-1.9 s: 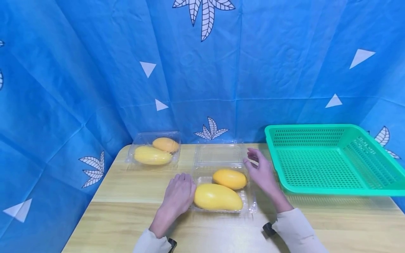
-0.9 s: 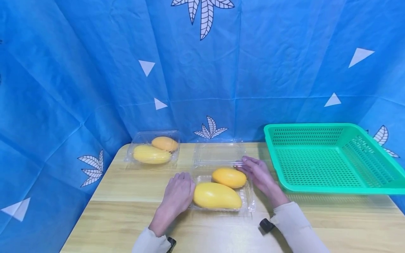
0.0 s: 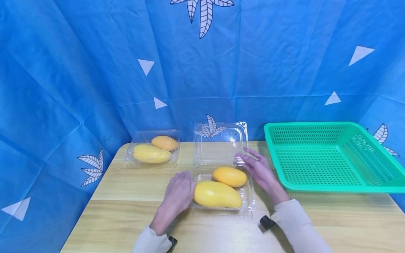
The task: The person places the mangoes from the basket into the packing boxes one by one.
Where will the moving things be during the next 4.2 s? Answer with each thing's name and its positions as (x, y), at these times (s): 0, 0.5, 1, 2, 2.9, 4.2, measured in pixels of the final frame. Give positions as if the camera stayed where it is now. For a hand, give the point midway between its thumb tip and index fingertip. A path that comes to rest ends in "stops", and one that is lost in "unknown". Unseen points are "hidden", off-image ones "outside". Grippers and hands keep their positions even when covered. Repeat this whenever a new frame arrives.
left hand: (189, 183) (189, 181) (188, 179) (187, 180) (188, 175) (182, 195)
right hand: (243, 153) (242, 150) (241, 148) (242, 155) (241, 158) (244, 164)

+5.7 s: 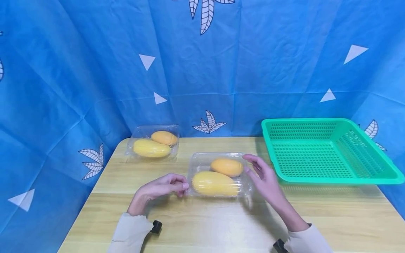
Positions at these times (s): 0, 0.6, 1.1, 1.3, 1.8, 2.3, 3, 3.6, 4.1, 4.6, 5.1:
clear plastic clamshell box with two mangoes: (218, 175) (219, 175) (219, 175) (219, 175) (219, 175) (219, 175) (219, 169) (219, 162) (219, 161) (217, 160) (216, 159)
left hand: (185, 190) (184, 190) (185, 189) (184, 189) (185, 185) (185, 186) (186, 181) (188, 176) (188, 173) stops
right hand: (242, 164) (227, 187) (207, 209) (200, 209) (189, 202) (190, 195) (191, 188) (192, 179) stops

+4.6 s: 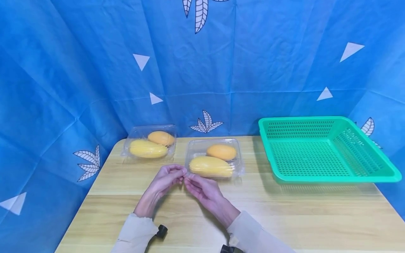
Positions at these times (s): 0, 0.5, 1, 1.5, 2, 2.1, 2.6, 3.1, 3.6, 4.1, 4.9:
left hand: (183, 172) (183, 172) (183, 172) (182, 172) (181, 171) (181, 171) (183, 174) (202, 189) (223, 182) (233, 177) (234, 176)
right hand: (187, 177) (189, 177) (206, 182) (221, 181) (233, 173) (235, 171) (236, 170) stops

